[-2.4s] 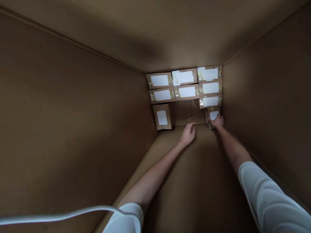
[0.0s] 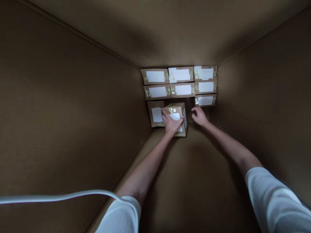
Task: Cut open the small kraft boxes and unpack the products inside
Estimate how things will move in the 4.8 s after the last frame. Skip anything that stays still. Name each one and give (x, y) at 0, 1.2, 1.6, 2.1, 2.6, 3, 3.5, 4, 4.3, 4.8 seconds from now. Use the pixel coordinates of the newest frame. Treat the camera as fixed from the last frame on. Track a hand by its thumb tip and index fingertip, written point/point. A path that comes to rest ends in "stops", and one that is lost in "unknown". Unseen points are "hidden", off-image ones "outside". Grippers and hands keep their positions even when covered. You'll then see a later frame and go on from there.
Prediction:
small kraft box with white labels and yellow tape: (176, 119) (191, 119) hidden outside outside outside outside stops
left hand: (182, 117)/(162, 108) (195, 113)/(171, 94) unknown
right hand: (191, 115)/(191, 111) (202, 99)/(202, 102) outside outside outside/(310, 209) (310, 223)/outside (299, 195)/(305, 179) (242, 147)/(245, 129) (217, 126)/(218, 111) (201, 113)/(203, 102)

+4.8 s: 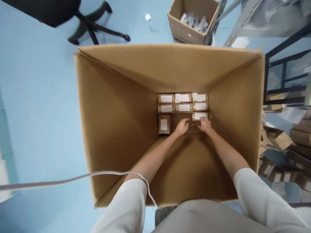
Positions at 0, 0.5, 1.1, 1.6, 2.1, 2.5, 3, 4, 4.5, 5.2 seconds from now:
narrow taped kraft box: (200, 116) (202, 118) (203, 121) (199, 124) (176, 121) (136, 142) hidden outside outside outside
left hand: (187, 124)/(190, 121) (186, 127)/(188, 125) (184, 130)/(186, 128) (185, 130)/(187, 128) (174, 122)/(173, 116) (149, 125)/(153, 116) (143, 210)/(161, 161) unknown
right hand: (196, 126)/(199, 118) (199, 125)/(198, 119) (199, 126)/(198, 122) (201, 131)/(198, 123) (185, 127)/(185, 117) (159, 149)/(167, 132) unknown

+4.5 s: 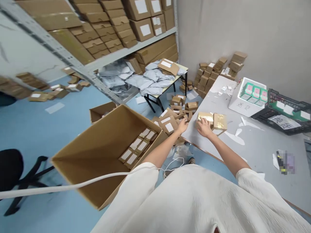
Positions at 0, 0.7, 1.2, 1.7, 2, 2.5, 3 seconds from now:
narrow taped kraft box: (205, 120) (221, 114) stops
wider kraft box with white label: (135, 168) (135, 168) (135, 168) (135, 168) (140, 170) (145, 172) (146, 171)
left hand: (187, 123)/(188, 119) (148, 143)/(149, 138) (139, 153)/(138, 150) unknown
right hand: (197, 129)/(196, 123) (159, 140)/(156, 136) (146, 142)/(143, 140) (148, 153)/(147, 152) (151, 162)/(151, 162) (157, 163)/(157, 162) (157, 162)/(158, 162)

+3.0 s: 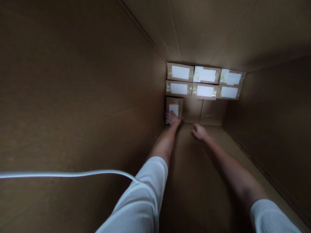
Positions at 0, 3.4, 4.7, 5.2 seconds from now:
narrow taped kraft box: (263, 155) (263, 155) outside outside
wider kraft box with white label: (174, 109) outside outside outside
right hand: (192, 129)/(192, 126) outside outside outside

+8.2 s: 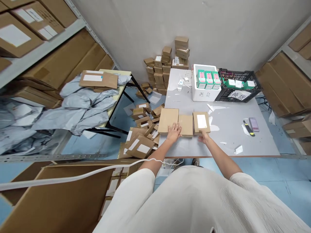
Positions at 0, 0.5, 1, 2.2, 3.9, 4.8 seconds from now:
small kraft box with white labels and yellow tape: (197, 119) (201, 123) (203, 122) (232, 128) (236, 128) (238, 125)
left hand: (181, 135)/(183, 128) (180, 134)/(179, 125) (195, 132)/(196, 125) (225, 136)/(227, 131) (228, 125)/(222, 120) (230, 128)/(226, 124)

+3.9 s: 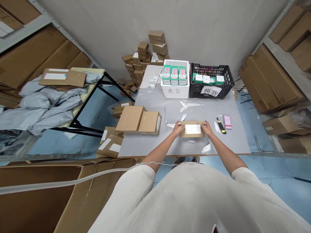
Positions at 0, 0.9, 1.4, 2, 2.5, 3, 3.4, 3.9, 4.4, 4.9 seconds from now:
small kraft box with white labels and yellow tape: (192, 129) (195, 126) (197, 125) (200, 124) (200, 125) (199, 128) (201, 123) (201, 123) (194, 120) (177, 122)
left hand: (184, 126)/(180, 120) (186, 129)/(184, 125) (188, 128)/(185, 125) (193, 125)/(188, 119) (191, 127)/(188, 124) (191, 129)/(187, 122) (193, 121)/(189, 116) unknown
right hand: (201, 124)/(204, 120) (213, 126)/(212, 125) (224, 125)/(223, 123) (211, 119)/(210, 119) (209, 124)/(209, 124) (208, 126)/(210, 126) (211, 120)/(212, 117) (212, 124)/(211, 124) (204, 120)/(201, 118) (181, 124)/(184, 120)

